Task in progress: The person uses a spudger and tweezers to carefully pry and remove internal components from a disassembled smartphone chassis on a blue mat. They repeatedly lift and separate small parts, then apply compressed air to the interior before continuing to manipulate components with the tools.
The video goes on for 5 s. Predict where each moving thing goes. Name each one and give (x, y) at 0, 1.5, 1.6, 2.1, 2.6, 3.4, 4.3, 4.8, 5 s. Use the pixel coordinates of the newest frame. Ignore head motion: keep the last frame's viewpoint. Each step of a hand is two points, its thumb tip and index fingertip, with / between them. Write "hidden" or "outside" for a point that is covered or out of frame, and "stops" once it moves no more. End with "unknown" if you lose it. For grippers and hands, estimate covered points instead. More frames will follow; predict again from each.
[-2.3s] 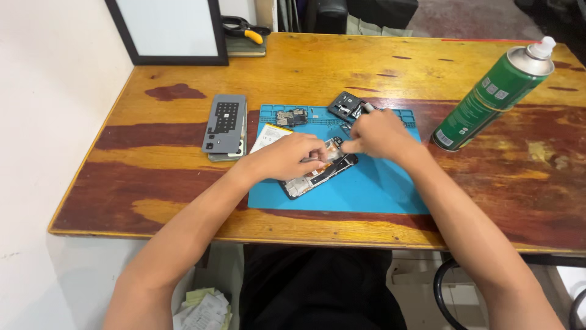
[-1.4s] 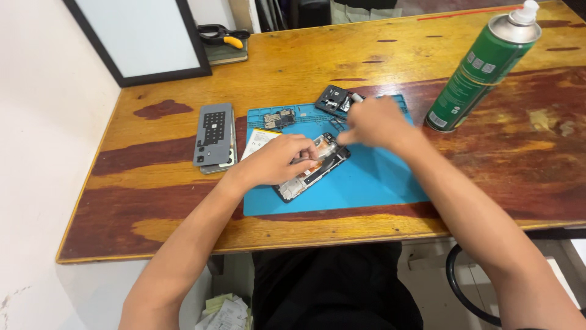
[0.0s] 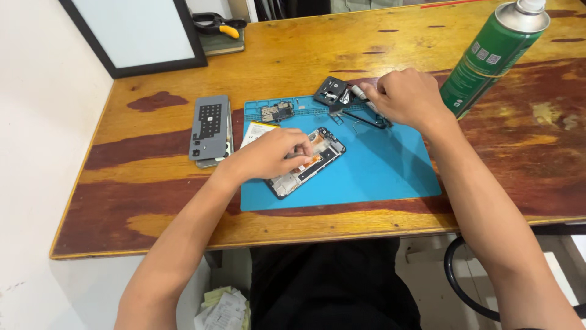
open smartphone chassis: (307, 164) (290, 174) (290, 174) (289, 173) (288, 172) stops
black cleaning brush: (362, 101) (311, 128) stops
small charging-port circuit board: (330, 139) (330, 139) (330, 139) (330, 139) (330, 139) (330, 139) (330, 139) (301, 150) (299, 151)
left hand: (308, 161)/(306, 157) (312, 185)/(306, 157) (313, 185)/(307, 163) (311, 182)/(305, 169) (308, 186)/(308, 171) (304, 188)/(305, 172) stops
right hand: (365, 88)/(386, 104) (339, 140)/(338, 137) (336, 151)/(335, 146) (329, 153)/(320, 146) (325, 157)/(317, 150) (329, 163)/(327, 148) (327, 163)/(337, 153) (318, 168)/(342, 154) (318, 167)/(339, 157)

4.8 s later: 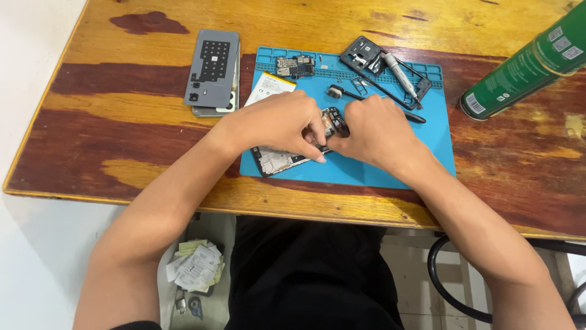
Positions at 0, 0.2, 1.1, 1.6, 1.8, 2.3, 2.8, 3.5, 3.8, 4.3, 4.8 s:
small charging-port circuit board: (338, 122) (336, 122) (339, 122) (350, 75) (343, 86) (339, 71) (334, 70) (335, 79) (334, 73) (343, 65) (341, 90)
left hand: (318, 162)/(318, 143) (318, 162)/(319, 142) (318, 163)/(319, 142) (339, 115)/(329, 109) (335, 90)/(330, 74) (327, 70)/(326, 69) (323, 75)/(319, 67) (315, 79)/(313, 72) (315, 82)/(313, 75) (319, 83)/(318, 72) (330, 92)/(325, 80)
right hand: (333, 142)/(363, 132) (333, 142)/(359, 135) (346, 130)/(352, 124) (355, 81)/(347, 77) (343, 93)/(343, 89) (345, 81)/(341, 67) (342, 80)/(343, 63) (346, 87)/(346, 69) (346, 84)/(349, 73) (354, 64)/(354, 73) (352, 86)/(350, 93)

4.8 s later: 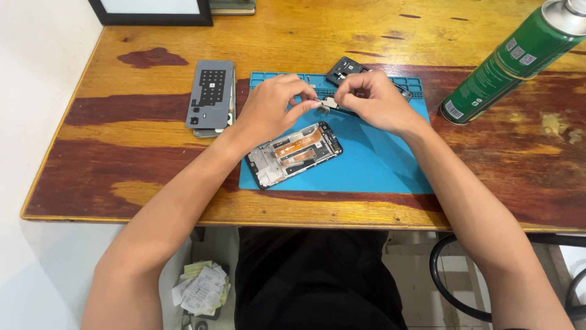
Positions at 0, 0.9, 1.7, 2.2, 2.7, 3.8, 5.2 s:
open smartphone chassis: (294, 155) (298, 159) (298, 161) (297, 160) (297, 163) (290, 170) (290, 170)
black cleaning brush: (353, 114) (368, 110) (381, 148) (378, 149) (371, 154) stops
small charging-port circuit board: (329, 104) (345, 102) stops
left hand: (318, 106)/(314, 96) (309, 185)/(334, 137) (320, 165)/(328, 138) (319, 165)/(328, 139) (318, 164)/(327, 139) (295, 104)/(289, 91) (304, 122)/(306, 94)
right hand: (340, 99)/(338, 106) (371, 116)/(367, 110) (368, 142)/(381, 145) (370, 144)/(381, 148) (369, 147)/(382, 148) (361, 155)/(383, 152) (357, 153)/(380, 148)

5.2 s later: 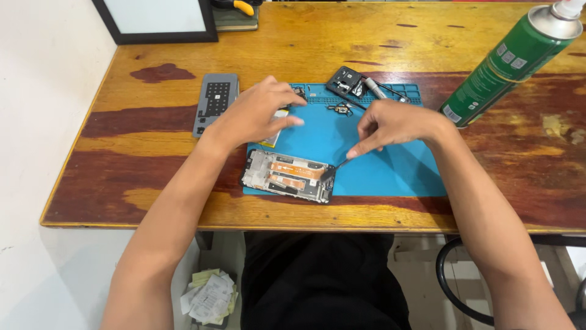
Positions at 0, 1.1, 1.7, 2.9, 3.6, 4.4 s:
open smartphone chassis: (288, 177) (288, 175) (288, 175) (288, 174) (295, 158) (293, 163)
black cleaning brush: (354, 157) (359, 147) (360, 149) (359, 118) (370, 104) (365, 117)
left hand: (300, 130)/(302, 103) (294, 184)/(308, 113) (293, 182)/(307, 118) (315, 162)/(306, 153) (322, 143)/(315, 131) (319, 143)/(318, 135)
right hand: (352, 157)/(375, 152) (361, 150)/(384, 144) (366, 149)/(387, 144) (362, 118)/(384, 118) (369, 76)/(385, 105) (375, 98)/(389, 102)

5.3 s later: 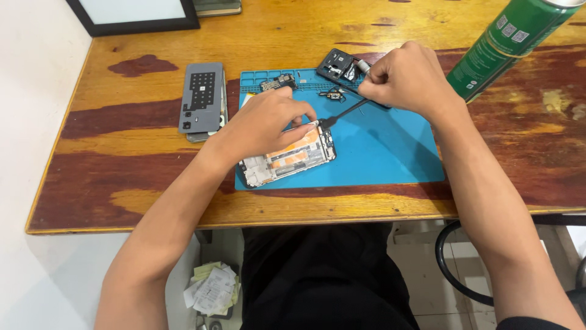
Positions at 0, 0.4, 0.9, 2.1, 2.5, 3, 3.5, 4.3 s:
open smartphone chassis: (287, 155) (281, 148) (282, 148) (282, 148) (284, 149) (292, 152) (298, 162) (298, 160)
black cleaning brush: (360, 104) (352, 107) (356, 114) (350, 124) (339, 130) (356, 105) (361, 98) (356, 94)
left hand: (313, 130)/(311, 122) (304, 124)/(302, 115) (300, 123)/(299, 117) (302, 124)/(299, 117) (302, 124)/(299, 115) (318, 139)/(312, 124) (321, 188)/(318, 164) (323, 186)/(322, 176)
right hand: (368, 86)/(382, 90) (360, 92)/(372, 93) (361, 104)/(372, 104) (354, 113)/(372, 113) (336, 119)/(356, 121) (365, 89)/(379, 94) (372, 75)/(386, 84) (367, 71)/(385, 83)

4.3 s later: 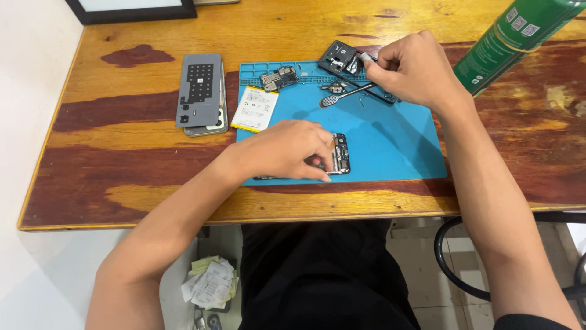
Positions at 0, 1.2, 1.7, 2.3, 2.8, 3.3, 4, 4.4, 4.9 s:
black cleaning brush: (360, 89) (352, 146) (334, 153) (348, 148) (339, 148) (349, 144) (348, 145) (350, 147) (338, 149)
left hand: (326, 183)/(325, 173) (326, 148)/(322, 144) (323, 146)/(321, 142) (323, 148)/(320, 144) (324, 148)/(322, 143) (325, 151)/(317, 144) (322, 149)/(320, 143) (324, 152)/(314, 147) (326, 150)/(320, 147)
right hand: (372, 65)/(389, 78) (355, 146)/(385, 142) (342, 148)/(373, 142) (349, 151)/(381, 144) (346, 145)/(375, 133) (355, 144)/(383, 134) (351, 146)/(378, 140) (349, 147)/(385, 141) (342, 149)/(372, 140)

